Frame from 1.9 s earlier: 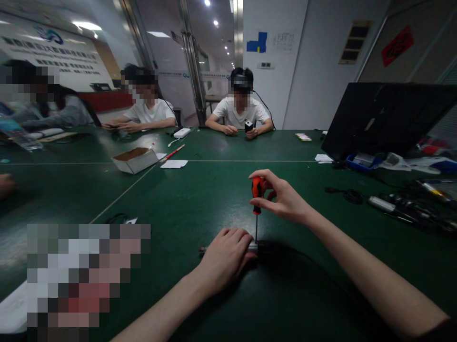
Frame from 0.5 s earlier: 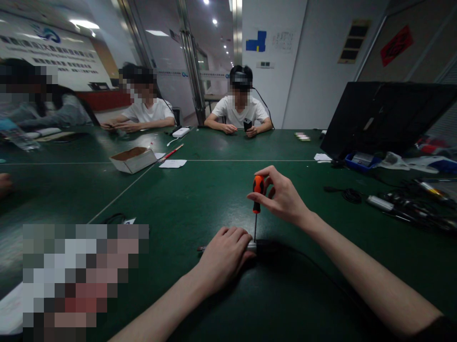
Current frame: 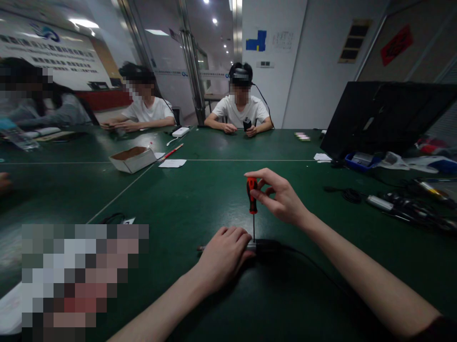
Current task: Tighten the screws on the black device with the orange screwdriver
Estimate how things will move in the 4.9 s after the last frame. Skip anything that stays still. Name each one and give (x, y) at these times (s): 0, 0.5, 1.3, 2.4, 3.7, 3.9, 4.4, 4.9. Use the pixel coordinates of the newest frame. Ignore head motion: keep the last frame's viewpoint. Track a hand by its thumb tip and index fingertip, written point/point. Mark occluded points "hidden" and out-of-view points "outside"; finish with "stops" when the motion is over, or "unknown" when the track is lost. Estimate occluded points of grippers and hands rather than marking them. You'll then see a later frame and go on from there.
right hand: (252, 193)/(245, 180) (248, 192)/(251, 180) (249, 192)/(257, 179) (251, 192)/(250, 180) (250, 190)/(260, 178) (250, 190)/(255, 179) (248, 193)/(256, 179) (251, 190)/(244, 179)

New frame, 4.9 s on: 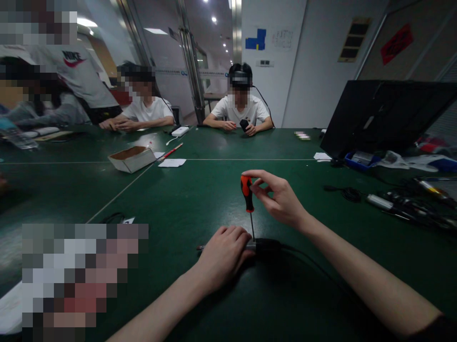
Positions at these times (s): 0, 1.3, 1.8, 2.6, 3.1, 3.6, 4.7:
orange and black screwdriver: (248, 198) (253, 197) (259, 197) (256, 196) stops
right hand: (251, 190)/(243, 178) (250, 190)/(248, 179) (249, 190)/(258, 178) (248, 192)/(253, 177) (250, 191)/(246, 178) (248, 192)/(253, 177) (250, 191)/(252, 175)

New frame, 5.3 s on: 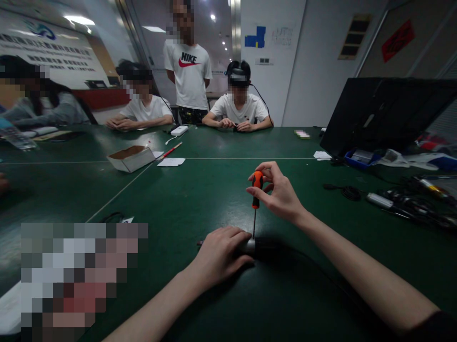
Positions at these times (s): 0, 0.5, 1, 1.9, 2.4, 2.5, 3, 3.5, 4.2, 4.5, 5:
right hand: (247, 191)/(257, 174) (249, 187)/(254, 172) (252, 183)/(259, 172) stops

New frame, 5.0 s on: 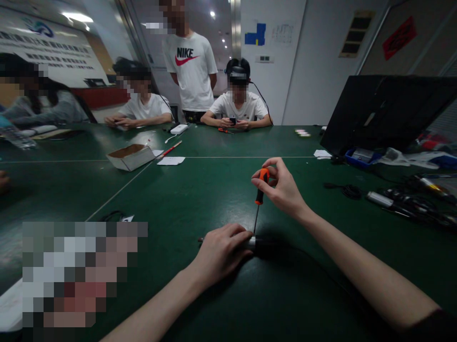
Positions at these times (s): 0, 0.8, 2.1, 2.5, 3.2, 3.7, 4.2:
orange and black screwdriver: (261, 191) (263, 191) (257, 190) (255, 190) (255, 197) (270, 186) (255, 219)
black and silver corded device: (250, 243) (250, 243) (250, 243) (249, 243) (249, 243) (250, 248) (252, 255)
left hand: (248, 250)/(253, 237) (248, 250)/(253, 237) (248, 250)/(253, 237) (248, 250)/(252, 237) (248, 250)/(252, 237) (248, 257)/(254, 244) (250, 264)/(257, 251)
right hand: (252, 180)/(262, 170) (252, 179)/(264, 171) (252, 181)/(256, 169) (253, 181)/(254, 169) (250, 182)/(252, 175) (266, 168)/(260, 168) (251, 235)/(249, 225)

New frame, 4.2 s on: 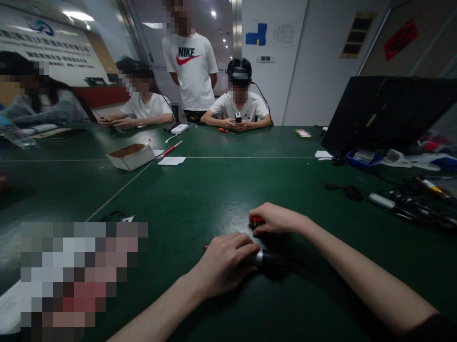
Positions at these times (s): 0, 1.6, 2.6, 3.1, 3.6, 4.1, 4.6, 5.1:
orange and black screwdriver: (256, 220) (278, 250) (402, 253) outside hidden hidden hidden (259, 235)
black and silver corded device: (254, 257) (250, 259) (373, 244) (430, 238) (429, 241) stops
left hand: (251, 266)/(259, 253) (253, 271)/(253, 256) (255, 259)/(260, 247) (254, 256)/(258, 246) (252, 253)/(256, 244) (243, 240)/(245, 238) stops
right hand: (253, 237)/(251, 226) (270, 273)/(269, 257) unknown

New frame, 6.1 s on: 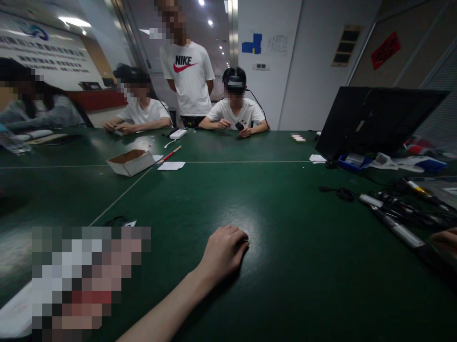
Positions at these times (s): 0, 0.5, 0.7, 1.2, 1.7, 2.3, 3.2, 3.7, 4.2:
orange and black screwdriver: hidden hidden hidden hidden hidden (422, 241) (285, 252) (270, 255) (253, 257)
black and silver corded device: (408, 236) (408, 236) (408, 236) (406, 234) (406, 233) (404, 232) (263, 248) (234, 255) (239, 258)
left hand: (244, 243)/(247, 244) (245, 243)/(247, 244) (245, 243)/(248, 243) (245, 243)/(247, 243) (245, 243)/(248, 243) (245, 243)/(248, 243) (257, 256)/(258, 246) (240, 257)/(244, 245) (240, 272)/(245, 250)
right hand: (428, 240)/(427, 244) (424, 244)/(416, 244) (425, 243)/(416, 244) (423, 244)/(420, 245) (423, 242)/(421, 247) (402, 235)/(410, 240) (278, 259)/(272, 245) (239, 272)/(241, 258) (245, 276)/(240, 250)

